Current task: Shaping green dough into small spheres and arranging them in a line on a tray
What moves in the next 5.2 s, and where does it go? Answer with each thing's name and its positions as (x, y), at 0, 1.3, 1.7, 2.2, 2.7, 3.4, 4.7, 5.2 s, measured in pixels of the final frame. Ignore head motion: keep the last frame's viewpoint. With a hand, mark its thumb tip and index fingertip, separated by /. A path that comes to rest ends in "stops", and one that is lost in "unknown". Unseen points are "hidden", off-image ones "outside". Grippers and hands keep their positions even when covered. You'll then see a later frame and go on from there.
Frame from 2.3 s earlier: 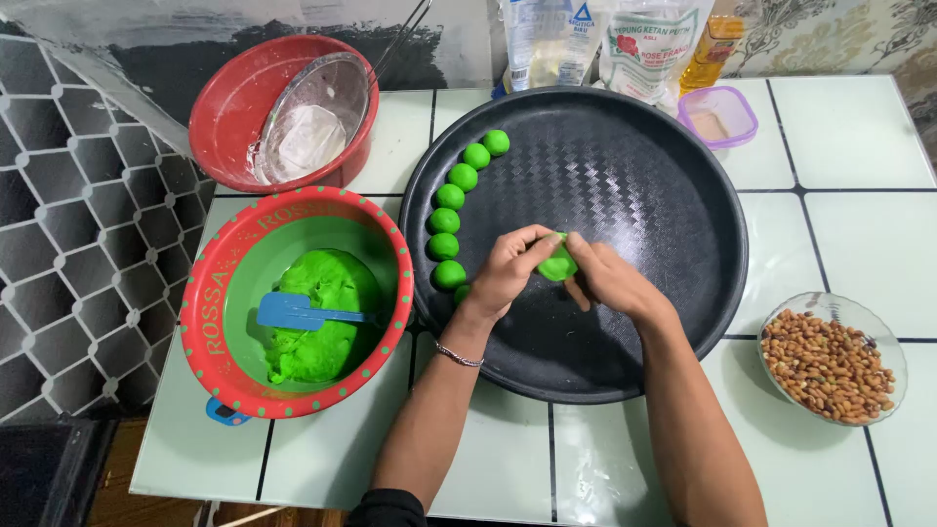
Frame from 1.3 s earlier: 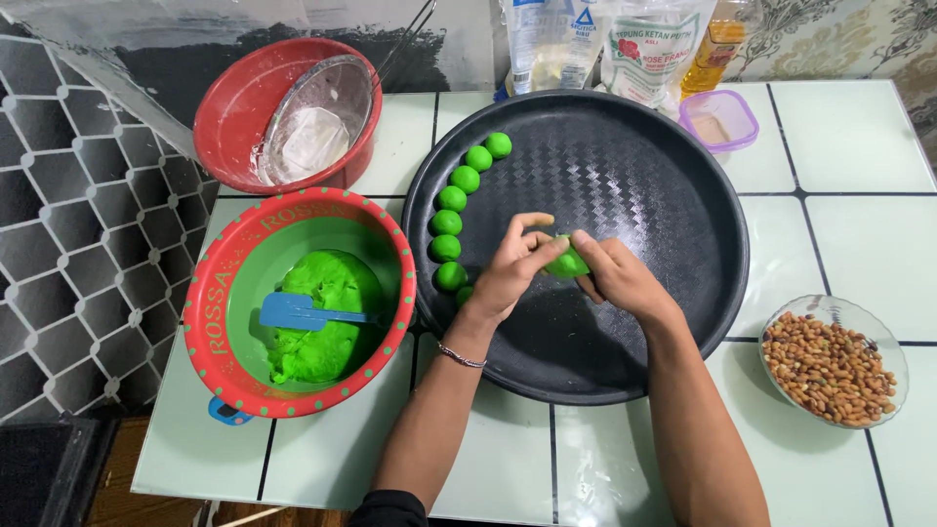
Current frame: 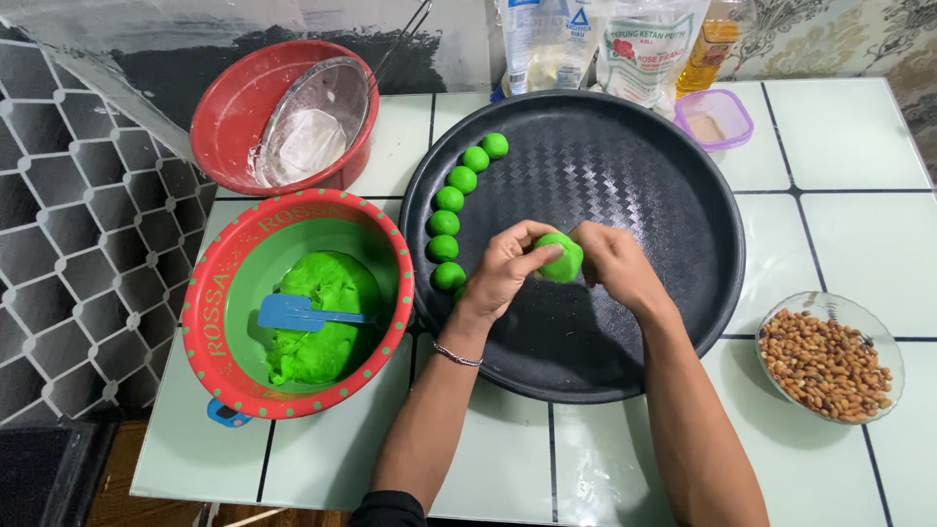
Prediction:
left hand: (562, 250)/(563, 234) (555, 240)/(561, 239) (562, 243)/(560, 242) (549, 228)/(550, 230) (557, 242)/(556, 240) (559, 242)/(558, 238) (573, 257)/(573, 249) (573, 255)/(573, 250)
right hand: (572, 228)/(574, 263) (580, 232)/(574, 259) (565, 241)/(569, 265) (566, 245)/(570, 252) (573, 239)/(577, 264) (572, 233)/(575, 253) (578, 224)/(582, 245) (589, 215)/(575, 207)

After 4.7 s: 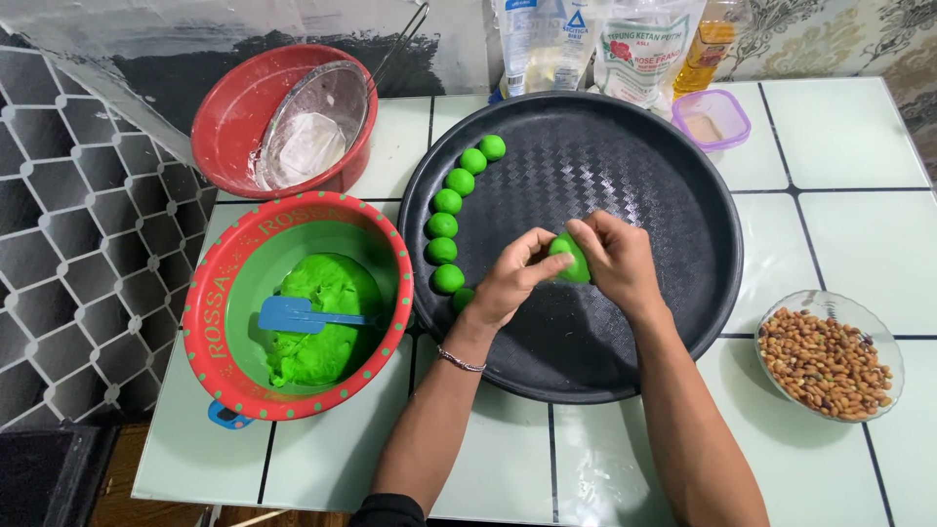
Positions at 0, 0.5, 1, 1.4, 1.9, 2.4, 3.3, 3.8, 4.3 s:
small piece of green dough: (570, 259) (571, 261) (570, 259) (562, 256) (558, 261) (571, 258) (564, 254) (560, 250) (560, 234)
left hand: (570, 257)/(569, 249) (569, 255)/(569, 250) (575, 256)/(570, 238) (564, 248)/(563, 244) (563, 246)/(565, 245) (570, 245)/(571, 244) (555, 239)/(564, 237) (554, 240)/(558, 239) (547, 228)/(550, 213)
right hand: (575, 224)/(578, 245) (584, 215)/(571, 207) (572, 225)/(580, 244) (580, 218)/(577, 235) (564, 223)/(571, 247) (592, 208)/(580, 222) (567, 226)/(575, 243) (576, 224)/(571, 235) (569, 233)/(564, 220)

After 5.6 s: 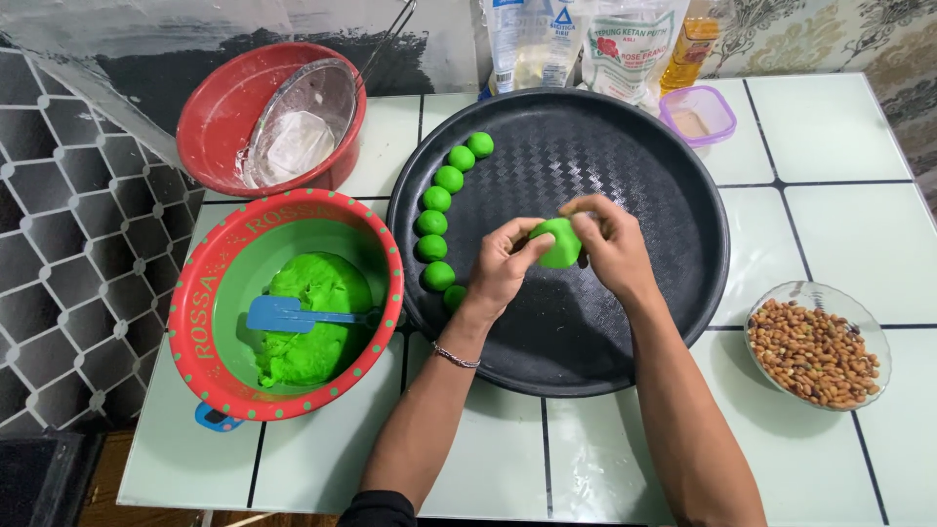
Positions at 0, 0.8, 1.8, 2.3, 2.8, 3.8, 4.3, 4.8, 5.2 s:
left hand: (551, 237)/(552, 227) (543, 228)/(535, 208) (555, 240)/(555, 236) (547, 227)/(545, 214) (547, 233)/(551, 228) (548, 232)/(547, 226) (552, 232)/(551, 222) stops
right hand: (574, 214)/(563, 212) (561, 224)/(558, 225) (559, 225)/(559, 231) (570, 217)/(569, 222) (578, 212)/(562, 218) (575, 216)/(557, 218) (563, 224)/(560, 223) stops

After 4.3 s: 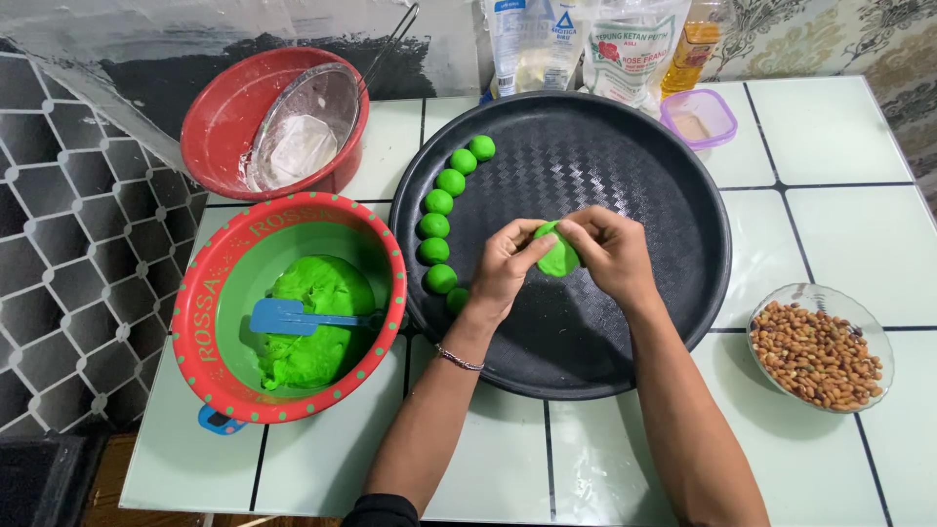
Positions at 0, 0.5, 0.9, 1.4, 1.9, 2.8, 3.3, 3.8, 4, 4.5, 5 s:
left hand: (553, 235)/(552, 224) (547, 225)/(549, 217) (546, 226)/(549, 218) (550, 236)/(555, 236) (544, 231)/(549, 232) (543, 226)/(541, 214) (546, 233)/(541, 224) (545, 230)/(542, 219) (542, 228)/(534, 209) (537, 231)/(540, 225) (533, 217)/(546, 216)
right hand: (564, 227)/(561, 225) (569, 222)/(566, 228) (565, 224)/(566, 225) (570, 219)/(565, 214) (579, 214)/(559, 203) (564, 222)/(557, 222) (568, 223)/(554, 209) (559, 233)/(548, 214) (554, 238)/(557, 243) (570, 218)/(549, 233) (555, 236)/(559, 259)

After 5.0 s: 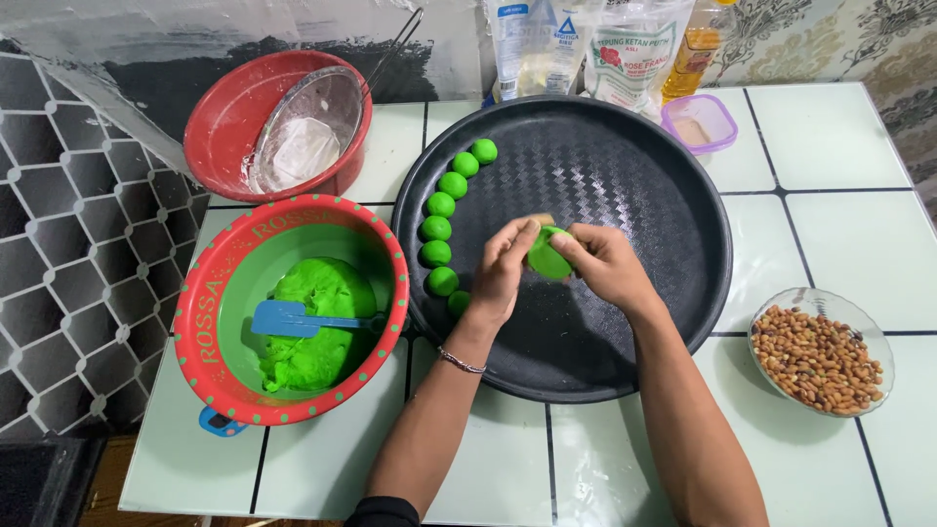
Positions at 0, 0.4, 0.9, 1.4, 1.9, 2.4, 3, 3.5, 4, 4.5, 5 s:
left hand: (535, 221)/(548, 220) (549, 241)/(547, 233) (546, 238)/(550, 232) (547, 238)/(554, 240) (551, 236)/(553, 232) (544, 231)/(550, 227) (546, 234)/(546, 229) (545, 232)/(549, 232) (546, 234)/(552, 235) (551, 234)/(547, 223) (552, 238)/(551, 229)
right hand: (557, 240)/(561, 262) (579, 220)/(565, 254) (590, 215)/(558, 242) (565, 226)/(559, 246) (571, 222)/(564, 235) (562, 227)/(554, 230) (573, 222)/(556, 223) (567, 232)/(566, 250) (563, 232)/(559, 252) (568, 225)/(565, 248) (567, 224)/(558, 232)

